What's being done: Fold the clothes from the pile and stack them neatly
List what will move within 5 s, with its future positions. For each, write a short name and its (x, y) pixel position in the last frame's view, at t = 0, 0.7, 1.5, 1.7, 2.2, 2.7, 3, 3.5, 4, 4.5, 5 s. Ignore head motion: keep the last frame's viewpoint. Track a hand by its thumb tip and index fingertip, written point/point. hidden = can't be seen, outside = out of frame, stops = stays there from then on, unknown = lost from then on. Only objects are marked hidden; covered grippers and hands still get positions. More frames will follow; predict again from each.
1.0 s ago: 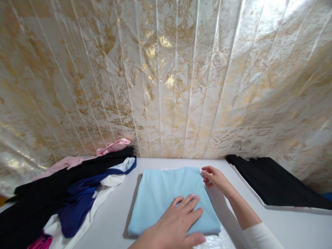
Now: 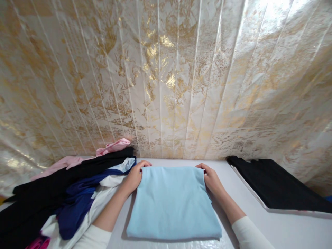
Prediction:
left hand: (147, 172)/(150, 170) (149, 166)/(150, 168) (194, 201)/(189, 181) (196, 203)/(189, 180) (193, 202)/(184, 178) (155, 184)/(148, 172) (141, 178)/(138, 172) (144, 168)/(142, 170) (138, 185)/(135, 173) (138, 216)/(142, 198) (164, 204)/(165, 184)
right hand: (199, 175)/(195, 173) (200, 167)/(198, 169) (201, 188)/(200, 178) (200, 188)/(199, 179) (196, 182)/(192, 169) (180, 187)/(182, 175) (187, 184)/(191, 174) (190, 182)/(191, 172) (199, 184)/(200, 176) (213, 217)/(206, 206) (183, 190)/(181, 179)

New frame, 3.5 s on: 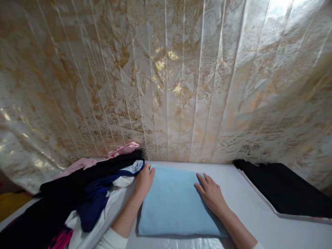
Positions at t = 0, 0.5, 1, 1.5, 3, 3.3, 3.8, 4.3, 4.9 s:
light blue polo shirt: (177, 203) (179, 205) (182, 207) (180, 207) (200, 218) (201, 210) (188, 221) (185, 219) (184, 219)
left hand: (152, 169)/(151, 171) (148, 185)/(144, 174) (149, 214)/(151, 197) (172, 204)/(173, 185) (184, 220)/(183, 206) (165, 203)/(163, 188) (157, 201)/(150, 182) (152, 190)/(153, 184) (145, 216)/(149, 209)
right hand: (197, 184)/(197, 175) (206, 186)/(207, 178) (220, 218)/(214, 207) (190, 192)/(188, 181) (175, 197)/(174, 187) (192, 182)/(187, 177) (226, 198)/(219, 184) (196, 190)/(187, 183) (158, 183)/(155, 182)

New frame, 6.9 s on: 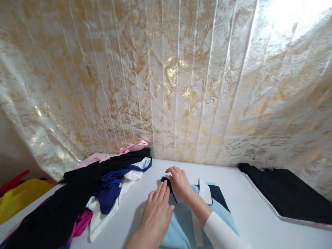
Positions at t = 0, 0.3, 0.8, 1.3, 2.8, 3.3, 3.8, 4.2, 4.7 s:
left hand: (167, 205)/(169, 189) (175, 207)/(170, 188) (219, 186)/(220, 185) (218, 185)/(218, 186) (219, 191)/(225, 186) outside/(243, 237) outside (210, 243)/(208, 218) (176, 202)/(169, 184)
right hand: (172, 177)/(166, 174) (212, 185)/(206, 179) (232, 204)/(235, 215) (242, 246)/outside (240, 210)/(230, 198) (235, 204)/(229, 193) (232, 212)/(224, 201) (229, 210)/(220, 196) (204, 213)/(204, 195)

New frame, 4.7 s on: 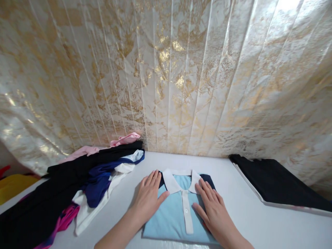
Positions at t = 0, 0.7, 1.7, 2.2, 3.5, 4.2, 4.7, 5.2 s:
left hand: (167, 193)/(161, 175) (145, 200)/(147, 197) (152, 214)/(150, 218) (157, 210)/(147, 223) (151, 224)/(140, 237) (141, 224)/(132, 239) (165, 201)/(161, 183) (180, 213)/(172, 191)
right hand: (195, 202)/(195, 185) (195, 192)/(197, 178) (210, 195)/(209, 185) (224, 212)/(229, 224) (229, 229)/(240, 243) (226, 228)/(239, 242) (189, 201)/(190, 185) (180, 205)/(180, 189)

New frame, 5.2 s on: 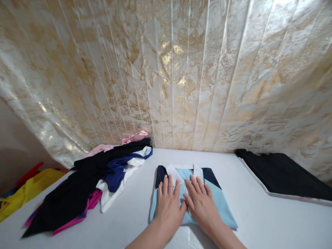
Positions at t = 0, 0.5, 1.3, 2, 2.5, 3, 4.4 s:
left hand: (186, 199)/(178, 181) (187, 199)/(179, 180) (179, 184)/(170, 169) (213, 203)/(204, 182) (182, 184)/(176, 169) (177, 189)/(175, 175) (143, 211)/(151, 203)
right hand: (186, 193)/(186, 180) (194, 189)/(194, 174) (205, 176)/(209, 167) (211, 166)/(208, 163) (192, 181)/(194, 169) (186, 185)/(189, 173) (199, 189)/(199, 177)

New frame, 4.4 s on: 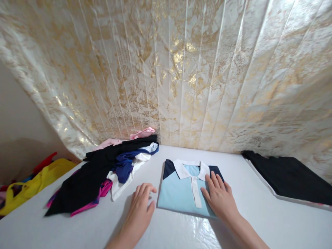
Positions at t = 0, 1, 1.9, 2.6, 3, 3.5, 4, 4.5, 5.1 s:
left hand: (150, 201)/(159, 194) (162, 198)/(163, 198) (156, 202)/(157, 208) (177, 217)/(172, 190) (183, 191)/(176, 174) (180, 184)/(175, 169) (218, 165)/(216, 160) (217, 166)/(214, 165) (201, 167)/(205, 163)
right hand: (204, 186)/(204, 175) (173, 182)/(170, 189) (168, 180)/(161, 175) (173, 177)/(166, 170) (202, 184)/(199, 175) (235, 181)/(232, 180) (234, 208)/(238, 215) (236, 215)/(241, 222) (239, 207)/(241, 214)

